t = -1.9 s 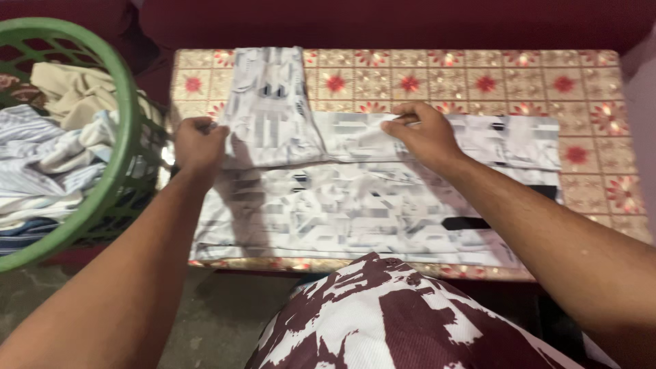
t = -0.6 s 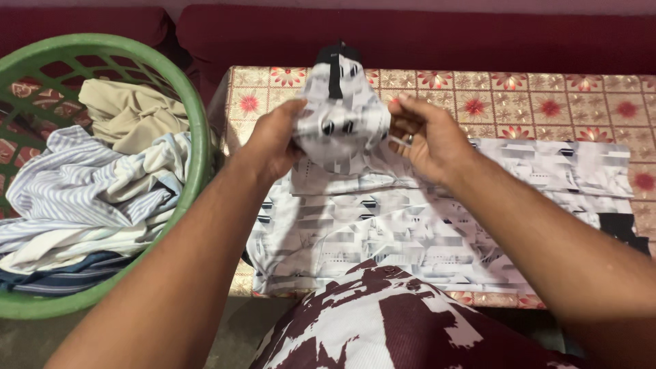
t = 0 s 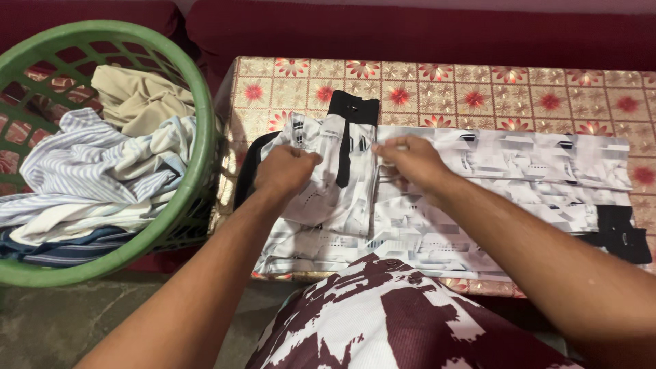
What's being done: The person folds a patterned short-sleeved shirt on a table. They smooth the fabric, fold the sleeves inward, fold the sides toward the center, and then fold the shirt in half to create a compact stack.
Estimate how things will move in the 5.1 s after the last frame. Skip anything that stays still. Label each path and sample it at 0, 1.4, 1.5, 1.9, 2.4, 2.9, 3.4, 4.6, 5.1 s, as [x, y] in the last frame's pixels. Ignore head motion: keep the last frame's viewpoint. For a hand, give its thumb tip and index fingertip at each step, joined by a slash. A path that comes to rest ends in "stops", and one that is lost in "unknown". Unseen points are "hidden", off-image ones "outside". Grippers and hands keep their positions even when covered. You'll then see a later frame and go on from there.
white and grey patterned shirt with black cuffs: [420, 205] [425, 190] [421, 191] [417, 187] [419, 187] [420, 187] [415, 188] [421, 191] [426, 187]
left hand: [317, 160]/[304, 162] [287, 135]/[278, 121] [279, 126]/[271, 102] [285, 122]/[283, 86] [286, 121]/[288, 92] [273, 104]/[277, 105] [287, 113]/[277, 115] [306, 129]/[298, 120] [402, 204]/[412, 173]
right hand: [374, 149]/[383, 153] [476, 126]/[464, 110] [481, 129]/[467, 115] [517, 141]/[488, 126] [574, 136]/[542, 126] [605, 152]/[608, 182] [594, 174]/[571, 168] [593, 177]/[589, 178] [607, 191]/[610, 185]

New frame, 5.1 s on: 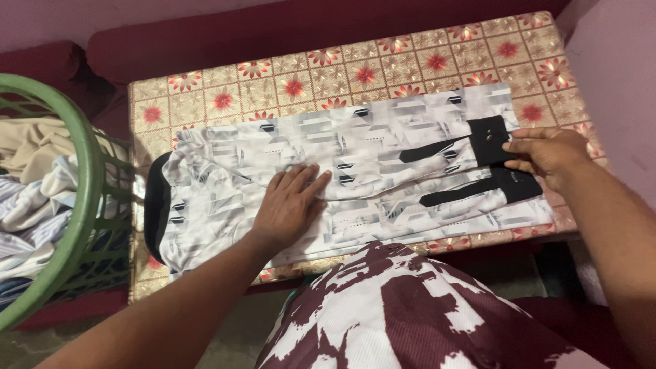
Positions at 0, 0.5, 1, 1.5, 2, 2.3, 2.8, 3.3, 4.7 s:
white and grey patterned shirt with black cuffs: [351, 179] [350, 175] [344, 175] [345, 172] [344, 176] [351, 186] [336, 204] [355, 199] [334, 207]
left hand: [325, 204]/[327, 172] [321, 165]/[310, 134] [319, 174]/[267, 138] [319, 173]/[267, 138] [318, 173]/[265, 139] [354, 169]/[324, 144] [291, 149]/[308, 152] [212, 164]/[222, 164] [217, 175]/[200, 157]
right hand: [513, 145]/[515, 139] [496, 118]/[516, 102] [455, 144]/[488, 109] [476, 143]/[508, 132] [470, 136]/[501, 120] [416, 141]/[441, 123] [295, 178]/[297, 146] [307, 173]/[313, 152] [309, 159]/[316, 135]

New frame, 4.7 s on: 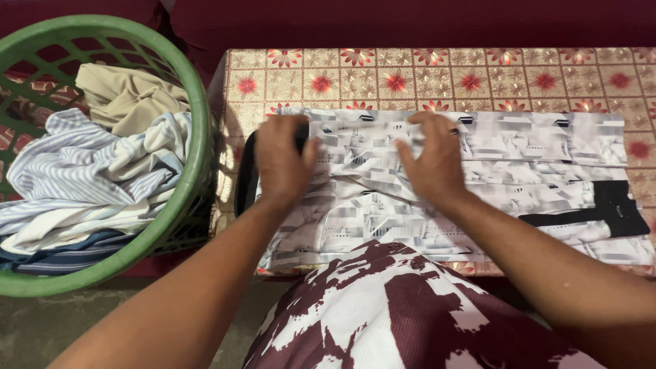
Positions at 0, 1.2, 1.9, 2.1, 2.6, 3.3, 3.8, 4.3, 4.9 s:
white and grey patterned shirt with black cuffs: [420, 195] [422, 181] [433, 162] [433, 160] [435, 158] [426, 161] [429, 167] [440, 169] [441, 169]
left hand: [314, 142]/[304, 121] [397, 159]/[397, 123] [427, 130]/[408, 115] [431, 126]/[403, 112] [428, 104]/[414, 114] [421, 97]/[412, 104] [406, 118]/[405, 101] [404, 167]/[393, 129] [477, 187]/[467, 146]
right hand: [401, 144]/[414, 121] [414, 170]/[451, 158] [409, 179]/[425, 194] [409, 181]/[424, 192] [410, 182]/[419, 191] [419, 175]/[420, 181] [433, 182]/[430, 187] [431, 188]/[432, 193] [515, 179]/[519, 174]

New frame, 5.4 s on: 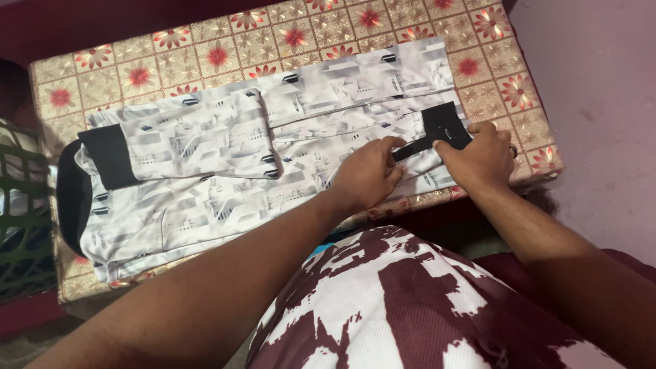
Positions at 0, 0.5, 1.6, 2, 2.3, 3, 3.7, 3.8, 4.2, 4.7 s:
white and grey patterned shirt with black cuffs: [282, 159] [284, 149] [286, 168] [292, 153] [293, 154] [290, 153] [296, 141] [295, 140] [294, 142] [290, 143]
left hand: [404, 170]/[400, 146] [409, 140]/[393, 126] [94, 225]/[112, 204] [95, 242]/[104, 229] [88, 245]/[78, 241] [84, 225]/[55, 223] [270, 143]/[262, 127] [273, 141]/[269, 129] [267, 143]/[259, 128] [273, 126]/[256, 119]
right hand: [437, 148]/[476, 129] [428, 129]/[436, 117] [184, 222]/[177, 175] [213, 243]/[194, 195] [219, 250]/[197, 199] [220, 230]/[214, 192] [267, 194]/[291, 184] [267, 199]/[289, 196] [273, 209]/[287, 213] [273, 216]/[290, 220]

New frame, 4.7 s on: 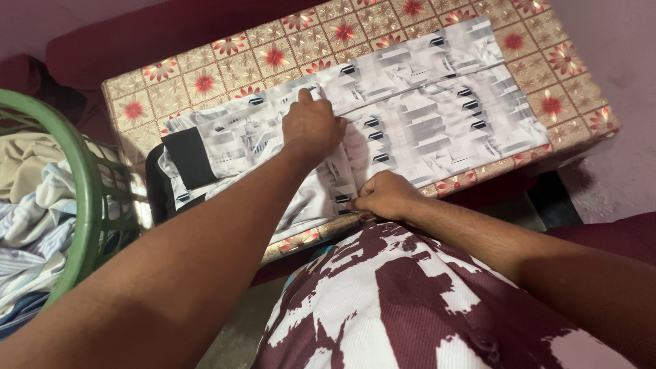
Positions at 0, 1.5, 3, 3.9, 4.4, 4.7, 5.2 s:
white and grey patterned shirt with black cuffs: [351, 138] [335, 133] [340, 143] stops
left hand: [344, 122]/[325, 117] [290, 185]/[291, 152] [242, 236]/[203, 210] [449, 153]/[438, 104] [488, 133]/[484, 83] [443, 71]/[439, 39] [451, 91]/[430, 52]
right hand: [351, 210]/[366, 213] [328, 189]/[331, 151] [330, 220]/[323, 156] [482, 127]/[511, 77] [482, 108]/[489, 58] [475, 86]/[476, 41] [490, 58]/[520, 8]

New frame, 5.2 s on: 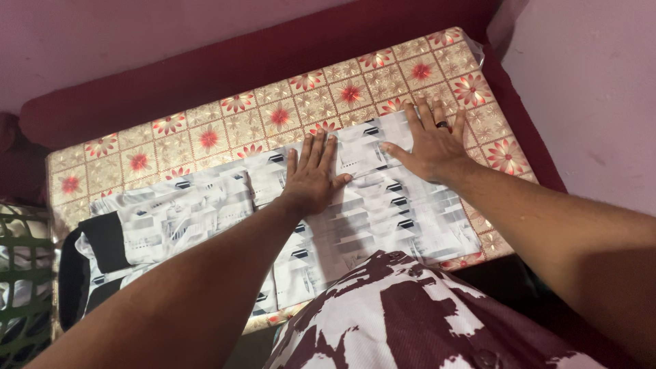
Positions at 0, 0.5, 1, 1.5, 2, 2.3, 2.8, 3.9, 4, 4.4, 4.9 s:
white and grey patterned shirt with black cuffs: [261, 200] [259, 201] [257, 201] [257, 202] [257, 203] [256, 202] [255, 201] [257, 203] [259, 203] [258, 214] [258, 214]
left hand: [349, 176]/[330, 136] [348, 176]/[328, 136] [347, 175]/[327, 136] [347, 176]/[327, 136] [348, 175]/[328, 136] [347, 175]/[327, 135] [346, 176]/[326, 135] [340, 165]/[322, 132] [340, 169]/[321, 133] [339, 171]/[316, 138] [352, 222]/[342, 179]
right hand: [385, 146]/[412, 100] [400, 131]/[414, 127] [404, 134]/[425, 132] [401, 134]/[417, 132] [407, 129]/[420, 124] [403, 140]/[410, 125] [405, 127]/[413, 116] [416, 116]/[412, 106] [420, 113]/[420, 103] [391, 161]/[410, 114] [349, 231]/[358, 178]

